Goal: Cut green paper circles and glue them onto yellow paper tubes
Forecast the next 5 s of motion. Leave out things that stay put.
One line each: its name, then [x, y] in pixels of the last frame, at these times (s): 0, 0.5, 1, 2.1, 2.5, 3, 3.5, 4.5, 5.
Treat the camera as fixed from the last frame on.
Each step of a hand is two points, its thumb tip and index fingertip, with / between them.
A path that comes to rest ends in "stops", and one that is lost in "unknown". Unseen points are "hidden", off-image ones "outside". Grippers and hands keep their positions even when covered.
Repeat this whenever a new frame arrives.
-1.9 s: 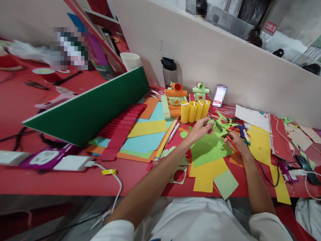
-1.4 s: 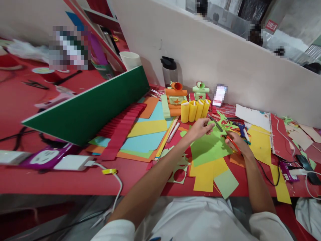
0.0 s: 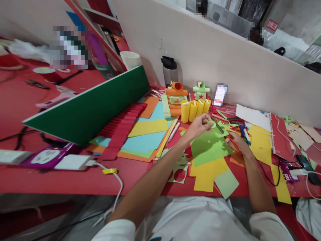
red and yellow handled scissors: [227, 135] [227, 135] [226, 134] [255, 138] stops
green paper sheet with circular holes: [211, 146] [211, 146] [211, 146] [211, 146] [211, 146] [216, 154] [218, 150] stops
small green paper circle: [213, 125] [212, 125] [212, 125] [203, 136] [204, 131] [194, 130] [184, 135] stops
left hand: [216, 124]/[210, 122] [216, 125]/[210, 123] [215, 125]/[210, 124] [202, 139]/[202, 137] [205, 132]/[204, 134] [195, 128]/[192, 128] [181, 136]/[184, 132] [183, 138]/[187, 135] [182, 136]/[186, 134]
right hand: [222, 140]/[224, 140] [223, 140]/[224, 140] [223, 138]/[223, 138] [252, 139]/[255, 136] [231, 133]/[234, 128] [227, 133]/[227, 129] [236, 131]/[237, 130] unknown

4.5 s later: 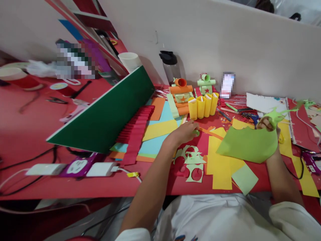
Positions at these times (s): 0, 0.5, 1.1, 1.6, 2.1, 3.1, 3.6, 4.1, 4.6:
green paper sheet with circular holes: [235, 148] [234, 148] [231, 152] [222, 164] [223, 156] [215, 159] [207, 159] [205, 158] [200, 156]
small green paper circle: [197, 133] [196, 133] [196, 133] [196, 132] [202, 130] [199, 133] [200, 128] [213, 132] hidden
left hand: [194, 135]/[198, 131] [194, 133]/[197, 131] [193, 132]/[196, 132] [192, 129]/[195, 131] [203, 129]/[199, 131] [204, 133]/[199, 134] [202, 126]/[196, 128] [213, 133]/[214, 132] [218, 154]/[220, 144]

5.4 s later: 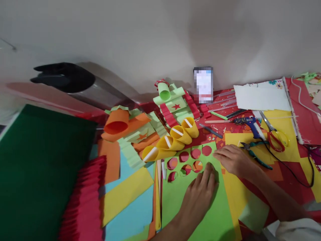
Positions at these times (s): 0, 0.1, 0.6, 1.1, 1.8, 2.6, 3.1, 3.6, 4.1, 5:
dark grey pen: [213, 132] [213, 132] [213, 132] [209, 129] [216, 138] [225, 150] [225, 154] [225, 153] [225, 154] [221, 142]
right hand: [219, 158]/[213, 156] [224, 147]/[218, 146] [214, 131]/[209, 124] [214, 130]/[212, 125] [222, 134]/[214, 122] [217, 154]/[215, 153] [216, 158]/[216, 158] [217, 159]/[217, 159] [217, 160]/[218, 160] [217, 141]/[211, 136]

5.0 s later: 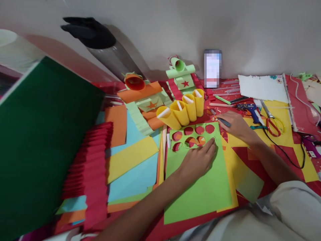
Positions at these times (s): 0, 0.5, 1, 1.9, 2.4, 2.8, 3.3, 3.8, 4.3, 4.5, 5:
dark grey pen: [224, 122] [219, 111] [215, 101] [213, 101] [213, 86] [201, 79] [208, 95] stops
right hand: [219, 122]/[214, 118] [219, 117]/[207, 117] [210, 106]/[211, 108] [215, 105]/[217, 104] [211, 90]/[214, 93] [205, 88]/[204, 80] [206, 99]/[206, 95] [235, 108]/[230, 112] [179, 150]/[183, 147] [171, 142]/[171, 146] [168, 143]/[167, 145]

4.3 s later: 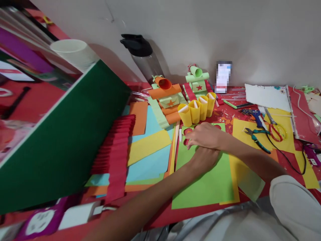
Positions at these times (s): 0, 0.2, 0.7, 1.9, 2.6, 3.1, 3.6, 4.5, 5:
white pen: [180, 136] hidden hidden [177, 131] [178, 140] [226, 126] stops
right hand: [189, 144]/[193, 142] [183, 137]/[181, 140] [180, 137]/[178, 139] [183, 137]/[182, 140] [189, 131]/[186, 135] [225, 120]/[232, 117] [226, 113]/[230, 118] [221, 116]/[228, 116] [222, 115]/[226, 118]

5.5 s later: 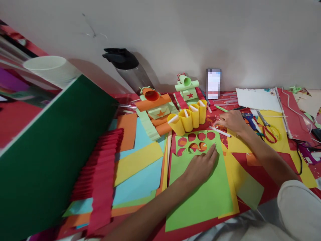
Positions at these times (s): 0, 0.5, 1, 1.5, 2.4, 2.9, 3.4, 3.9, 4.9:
white pen: [220, 132] [214, 126] hidden hidden [226, 139] [225, 139] [224, 139] [223, 138] [220, 139]
right hand: [213, 121]/[224, 123] [217, 126]/[215, 125] [212, 122]/[212, 122] [229, 123]/[215, 118] [217, 141]/[221, 142] [217, 141]/[220, 141] [216, 140]/[219, 141] [216, 140]/[218, 141] [213, 141]/[214, 142]

